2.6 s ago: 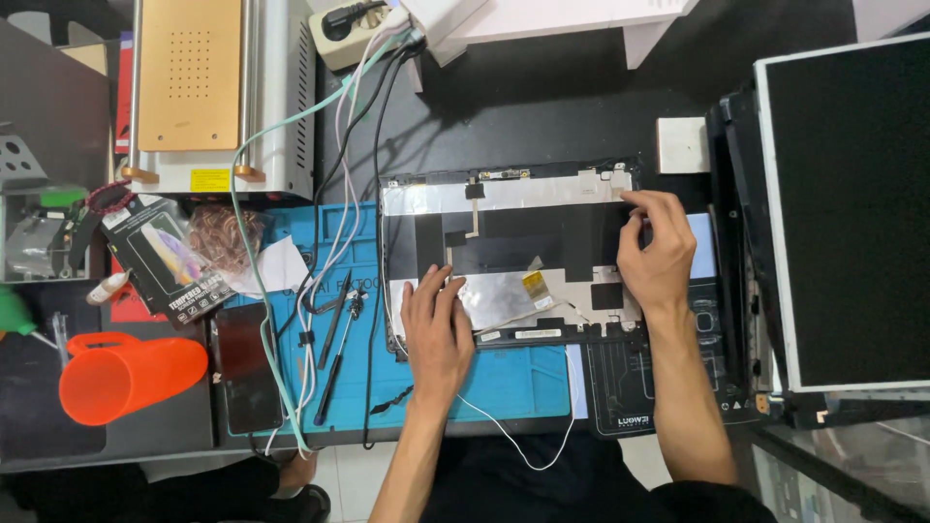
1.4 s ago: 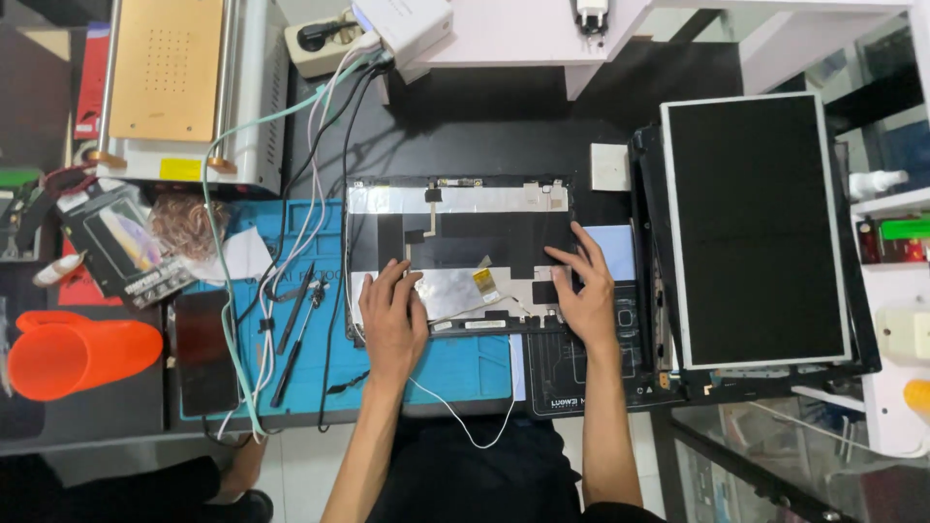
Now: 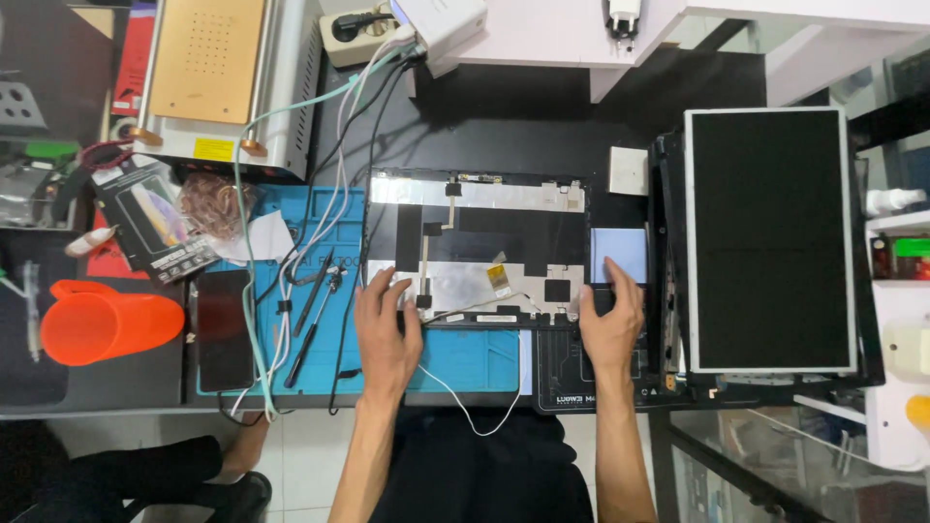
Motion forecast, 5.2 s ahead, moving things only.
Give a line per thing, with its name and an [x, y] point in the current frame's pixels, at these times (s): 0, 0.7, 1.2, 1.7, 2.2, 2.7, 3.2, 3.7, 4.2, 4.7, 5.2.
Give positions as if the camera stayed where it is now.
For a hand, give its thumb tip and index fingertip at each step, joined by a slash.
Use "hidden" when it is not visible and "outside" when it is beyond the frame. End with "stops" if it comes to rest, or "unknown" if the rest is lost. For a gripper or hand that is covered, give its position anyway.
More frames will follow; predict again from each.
laptop lid back cover with silver foil: [478, 248] [478, 248] [478, 248] [478, 248] [479, 248] [490, 272] [509, 278] [668, 262] [796, 251] [800, 263] [791, 269]
LCD screen panel with black bezel: [770, 240] [770, 240] [770, 240] [770, 240] [770, 240] [770, 240] [770, 240] [770, 240] [768, 248] [766, 255] [763, 263]
left hand: [409, 308]/[405, 287] [399, 321]/[393, 297] [398, 314]/[393, 292] [393, 310]/[390, 290] [386, 306]/[385, 290] [365, 313]/[357, 295] [345, 293]/[338, 270] [525, 169]/[527, 150] [724, 114]/[725, 103] [742, 126]/[747, 108] [750, 160]/[724, 113]
right hand: [587, 290]/[604, 263] [586, 321]/[587, 302] [584, 304]/[588, 293] [581, 264]/[596, 252] [576, 253]/[595, 234] [584, 279]/[583, 262] [622, 319]/[602, 297] [734, 372]/[733, 337] [795, 365]/[770, 374] [784, 378]/[812, 381] [790, 387]/[811, 383]

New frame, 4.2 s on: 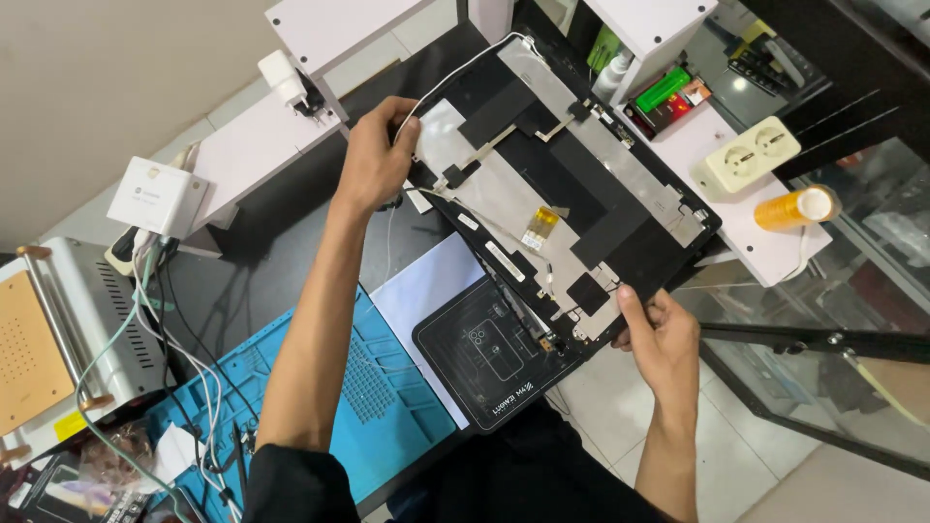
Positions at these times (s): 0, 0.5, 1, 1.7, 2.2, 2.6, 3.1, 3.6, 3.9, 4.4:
laptop lid back cover with silver foil: [555, 192] [578, 194] [585, 197] [575, 210] [540, 252] [482, 329] [385, 393] [333, 345] [320, 329] [302, 323]
LCD screen panel with black bezel: [557, 189] [563, 195] [568, 201] [562, 219] [530, 261] [488, 333] [391, 393] [340, 349] [327, 333] [311, 326]
left hand: [413, 121]/[415, 108] [451, 111]/[447, 94] [490, 127]/[460, 92] [469, 155]/[450, 169] [413, 226]/[403, 205] [346, 354]/[334, 324] [285, 438]/[283, 418] [247, 396]/[255, 391] [234, 378]/[238, 376] [219, 371]/[233, 380]
right hand: [625, 289]/[620, 303] [635, 299]/[671, 282] [645, 304]/[672, 284] [650, 297]/[640, 285] [635, 316]/[625, 300] [600, 355]/[597, 325] [485, 369]/[482, 331] [409, 305]/[411, 263] [397, 291]/[400, 258] [376, 275]/[383, 247]

